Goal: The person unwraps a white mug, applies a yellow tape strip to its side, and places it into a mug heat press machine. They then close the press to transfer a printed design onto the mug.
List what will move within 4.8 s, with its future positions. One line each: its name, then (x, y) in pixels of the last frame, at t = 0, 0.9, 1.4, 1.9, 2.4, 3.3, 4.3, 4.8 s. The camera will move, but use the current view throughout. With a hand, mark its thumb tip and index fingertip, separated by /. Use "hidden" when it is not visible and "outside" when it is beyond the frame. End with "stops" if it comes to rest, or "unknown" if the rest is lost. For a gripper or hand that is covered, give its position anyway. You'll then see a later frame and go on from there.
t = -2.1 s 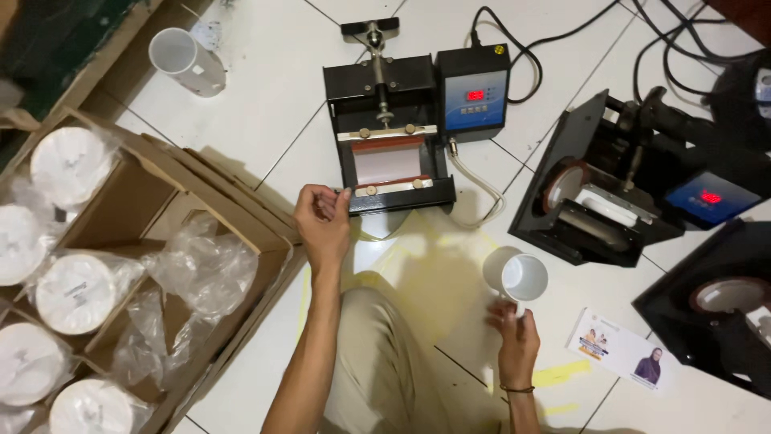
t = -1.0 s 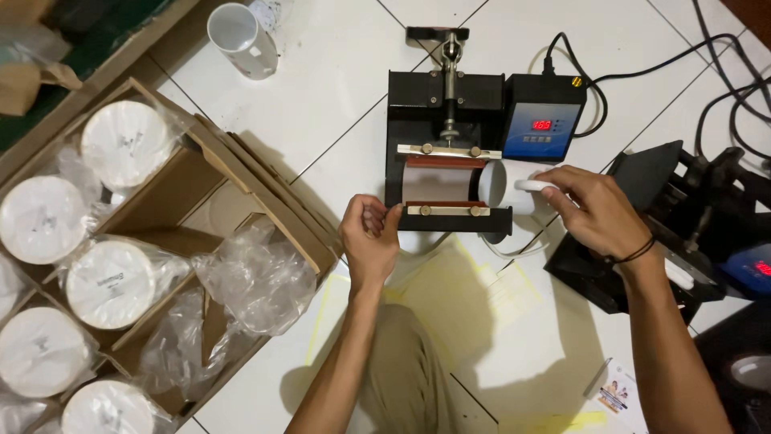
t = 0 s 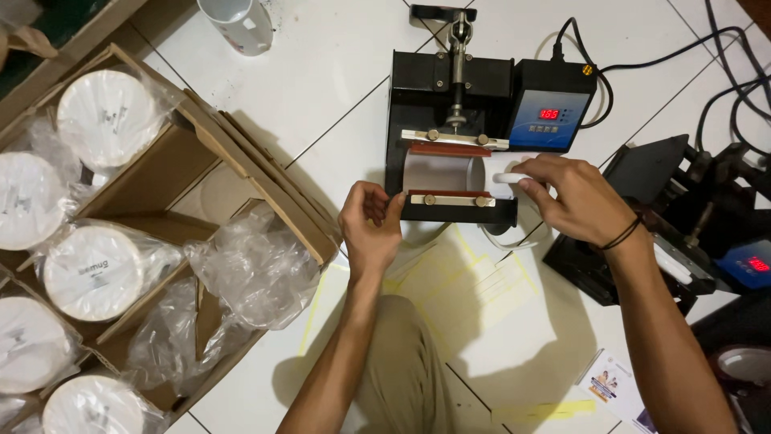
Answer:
white ceramic mug: (501, 176) (460, 174) (457, 172) (466, 174) (531, 182) (520, 180) (456, 174) (448, 174)
right hand: (523, 182)/(509, 175) (477, 181)/(476, 176) (473, 179)/(475, 176) (483, 181)/(483, 176) (558, 185)/(555, 185) (539, 189)/(535, 186) (475, 184)/(479, 181) (467, 182)/(469, 179)

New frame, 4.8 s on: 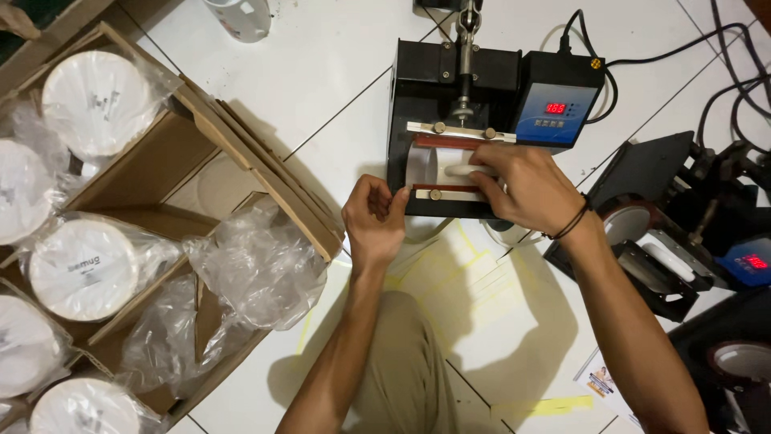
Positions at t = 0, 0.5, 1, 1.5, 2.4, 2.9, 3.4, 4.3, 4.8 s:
white ceramic mug: (455, 168) (427, 166) (394, 163) (413, 166) (443, 167) (436, 167) (437, 167) (443, 167) (447, 167)
left hand: (404, 191)/(391, 202) (404, 191)/(387, 202) (402, 190)/(368, 206) stops
right hand: (476, 176)/(478, 174) (446, 173)/(450, 171) (412, 160)/(422, 160) (432, 174)/(430, 170) (469, 180)/(471, 178) (452, 171)/(462, 178) (455, 171)/(465, 177) (463, 180)/(462, 164) (471, 174)/(462, 162)

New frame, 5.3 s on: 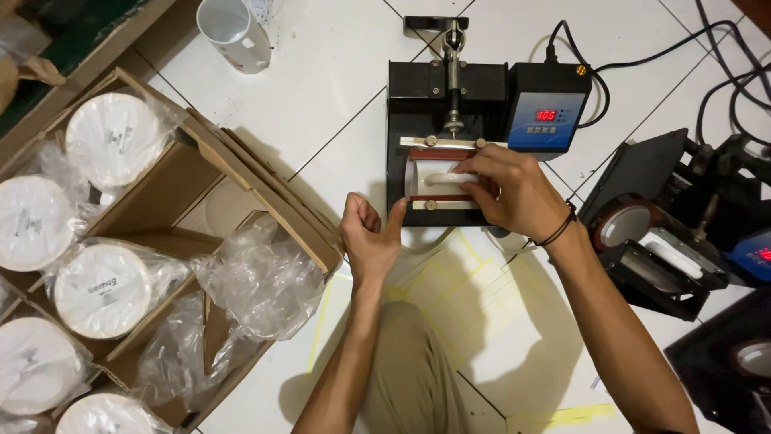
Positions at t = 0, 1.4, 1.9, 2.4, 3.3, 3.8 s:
white ceramic mug: (441, 177) (454, 189) stops
mug press lever with orange grip: (436, 23) hidden hidden (480, 25) (476, 126) (466, 137)

